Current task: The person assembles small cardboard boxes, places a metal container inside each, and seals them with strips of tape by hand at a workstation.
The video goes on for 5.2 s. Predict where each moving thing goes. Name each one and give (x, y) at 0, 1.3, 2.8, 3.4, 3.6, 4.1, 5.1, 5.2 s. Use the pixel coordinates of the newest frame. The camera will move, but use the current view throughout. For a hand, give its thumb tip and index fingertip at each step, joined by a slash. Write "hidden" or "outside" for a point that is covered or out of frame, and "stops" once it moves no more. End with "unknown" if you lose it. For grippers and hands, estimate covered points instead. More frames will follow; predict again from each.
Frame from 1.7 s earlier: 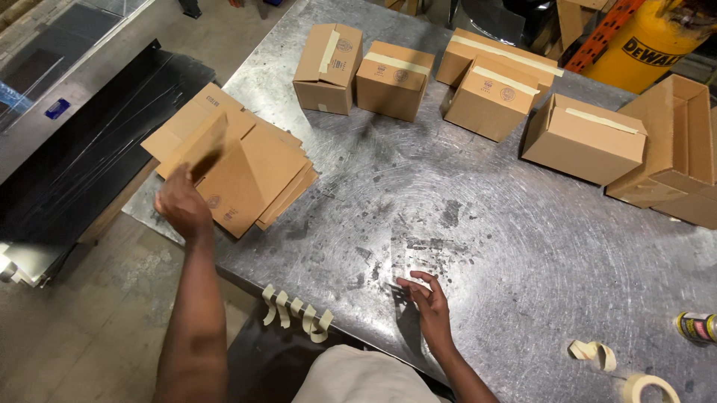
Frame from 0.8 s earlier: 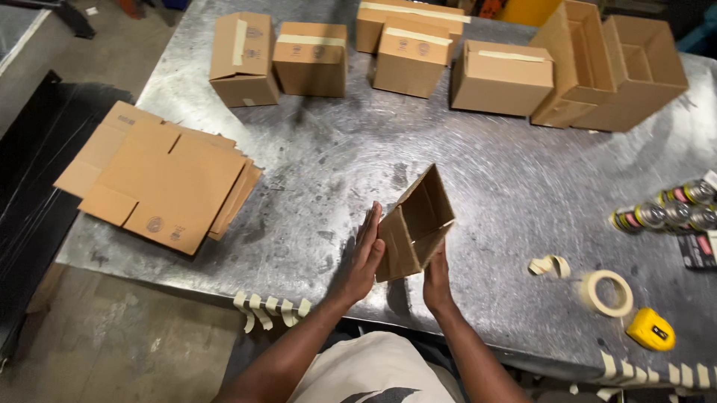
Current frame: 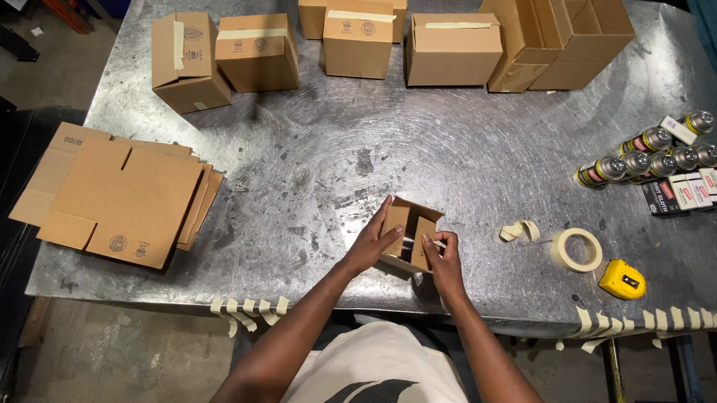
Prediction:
small square cardboard box: (409, 236) (408, 243) (398, 241) (398, 243) (397, 243) stops
strip of masking tape: (281, 308) (281, 308) (281, 308) (280, 321) (279, 322) (277, 329) (282, 326) (282, 325)
left hand: (402, 227)/(391, 194) (403, 253)/(384, 215) (269, 313)/(257, 320) (265, 329)/(262, 328) (261, 336)/(260, 334) (261, 352)/(258, 344) (277, 353)/(273, 351) (277, 353)/(274, 351)
right hand: (425, 237)/(433, 242) (441, 238)/(421, 227) (418, 233)/(413, 225) (418, 235)/(413, 224) (418, 235)/(413, 226) (416, 235)/(412, 227) (411, 234)/(405, 224) (410, 234)/(405, 224)

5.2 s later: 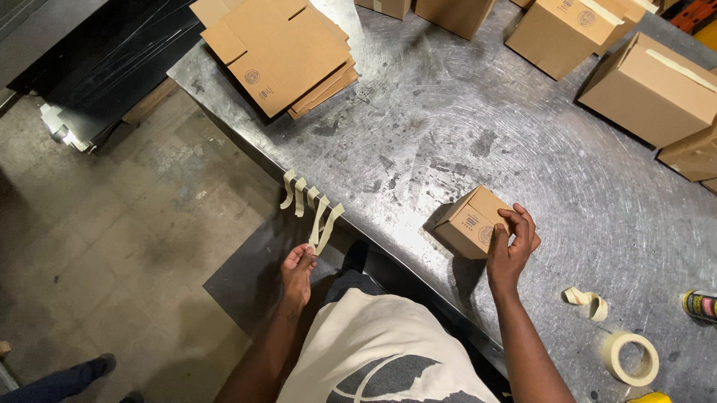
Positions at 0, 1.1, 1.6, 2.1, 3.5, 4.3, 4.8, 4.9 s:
strip of masking tape: (328, 228) (328, 232) (330, 233) (331, 232) (323, 216) (513, 265) (493, 219) (489, 215)
left hand: (311, 246)/(308, 244) (315, 268)/(309, 259) (319, 265)/(316, 255) (325, 262)/(315, 259) (308, 222)/(296, 214) (495, 213)/(507, 190) (484, 204)/(488, 188) (480, 202)/(482, 186)
right hand: (499, 226)/(500, 215) (498, 224)/(498, 214) (498, 223)/(498, 213) (498, 224)/(498, 213) (497, 226)/(495, 218) (510, 223)/(503, 209) (497, 235)/(498, 240) (499, 234)/(501, 238)

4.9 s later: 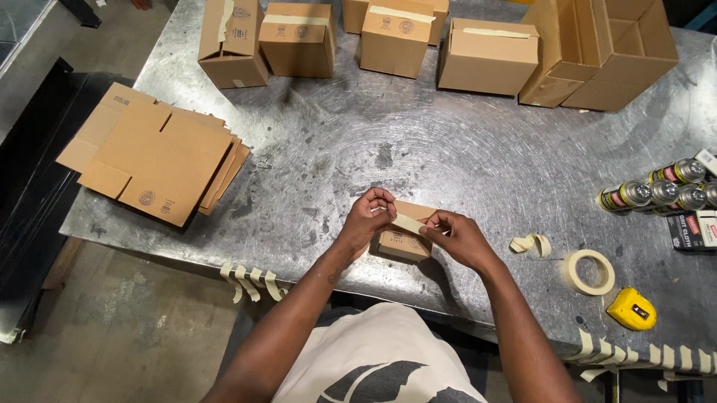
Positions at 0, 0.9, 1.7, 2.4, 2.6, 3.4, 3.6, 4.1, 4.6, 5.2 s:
small square cardboard box: (406, 232) (404, 231) (409, 228) (410, 228) (409, 229) (404, 229) (395, 210) (361, 188) (302, 154) (228, 88)
strip of masking tape: (408, 223) (395, 222) (402, 222) (411, 225) (410, 225) (405, 225) (391, 236) hidden hidden hidden
left hand: (396, 214)/(391, 199) (379, 217)/(378, 204) (394, 235)/(395, 206) (395, 237)/(389, 206) (395, 238)/(390, 206) (388, 237)/(378, 209) (374, 236)/(373, 203) (343, 215)/(336, 192) (288, 191)/(275, 171) (233, 260)/(231, 251)
right hand: (424, 233)/(429, 235) (411, 226)/(418, 228) (409, 226)/(420, 230) (431, 229)/(434, 238) (428, 229)/(435, 233) (434, 230)/(432, 230) (434, 225)/(429, 221) (367, 212)/(395, 177) (324, 165)/(324, 160) (244, 98)/(248, 95)

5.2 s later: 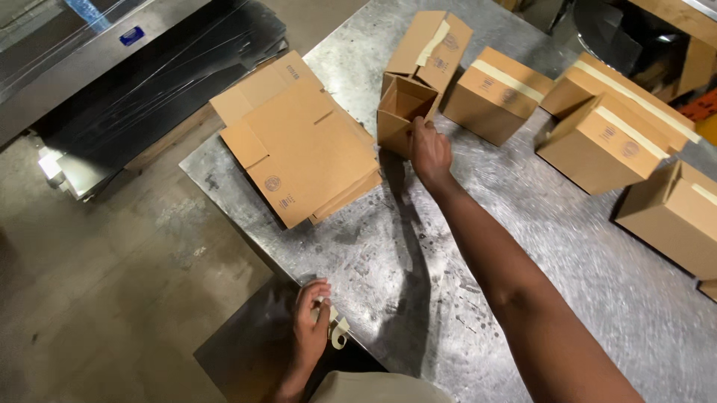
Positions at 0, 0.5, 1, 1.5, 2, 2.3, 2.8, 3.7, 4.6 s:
small square cardboard box: (404, 116) (406, 93) (418, 75) stops
rectangular cardboard box: (299, 151) (299, 151) (299, 151) (299, 151) (299, 151) (299, 151) (310, 157) (412, 223) (588, 395)
left hand: (326, 300)/(330, 291) (312, 309)/(318, 302) (300, 321)/(298, 314) (299, 263)/(298, 254) (288, 195)/(269, 193) (285, 191)/(266, 190) (279, 200)/(261, 180) (389, 279)/(396, 238) outside
right hand: (412, 133)/(419, 132) (419, 103)/(419, 101) (423, 87)/(428, 76) (394, 243)/(410, 225) (396, 341)/(393, 326) (401, 344)/(403, 323) (398, 260)/(403, 243) (463, 266)/(457, 259) outside/(623, 393)

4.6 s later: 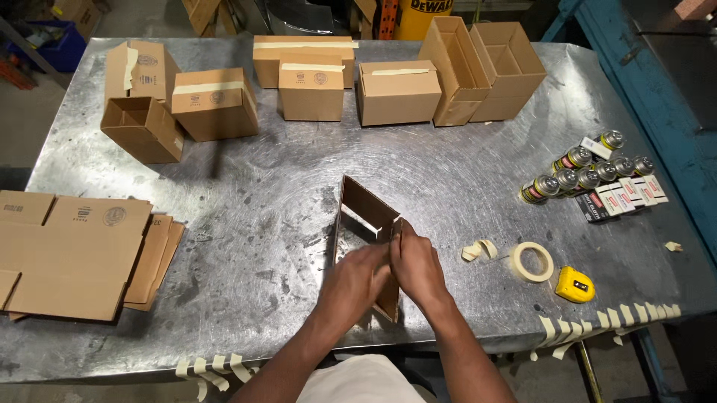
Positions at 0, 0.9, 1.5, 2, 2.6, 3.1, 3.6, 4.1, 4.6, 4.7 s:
rectangular cardboard box: (367, 244) (371, 240) (369, 241) (370, 243) (373, 242) (370, 243) (374, 249) (372, 263) (364, 240) (367, 244)
left hand: (392, 279)/(388, 255) (346, 268)/(351, 245) (342, 268)/(354, 240) (353, 275)/(358, 245) (383, 289)/(369, 265) (364, 269)/(373, 253) (357, 259)/(339, 232) (365, 237)/(367, 218) (347, 216)/(335, 222) (354, 229)/(341, 223)
right hand: (393, 239)/(397, 224) (398, 214)/(405, 209) (385, 216)/(391, 211) (386, 218)/(392, 210) (380, 230)/(373, 221) (384, 237)/(404, 182) (402, 250)/(394, 232) (401, 265)/(411, 228) (384, 244)/(389, 221) (390, 248)/(393, 225)

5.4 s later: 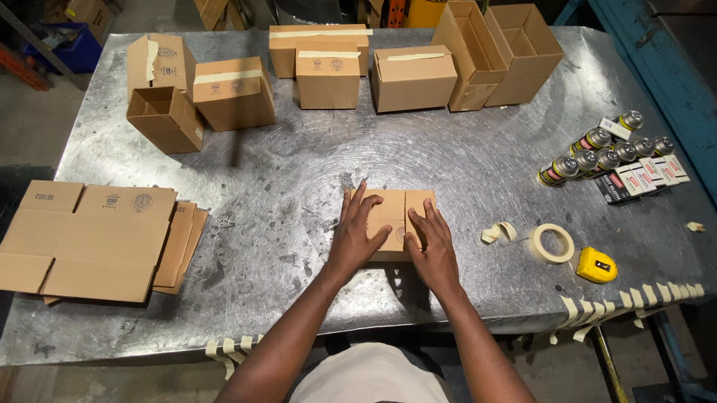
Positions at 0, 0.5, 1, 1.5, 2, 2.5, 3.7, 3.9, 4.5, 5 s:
rectangular cardboard box: (389, 224) (389, 224) (393, 224) (397, 228) (397, 228) (395, 227) (390, 234) (392, 233) (396, 237) (399, 232)
left hand: (389, 232)/(381, 203) (386, 225)/(386, 200) (362, 227)/(363, 219) (373, 218)/(373, 204) (382, 253)/(390, 195) (400, 248)/(388, 188) (378, 240)/(358, 204) (370, 232)/(367, 223) (366, 237)/(361, 207) (403, 252)/(384, 217)
right hand: (410, 237)/(408, 214) (399, 233)/(412, 212) (449, 223)/(437, 215) (442, 224)/(428, 212) (444, 212)/(425, 194) (412, 224)/(405, 187) (408, 237)/(430, 189) (411, 241)/(412, 215) (417, 243)/(427, 213) (419, 235)/(428, 208)

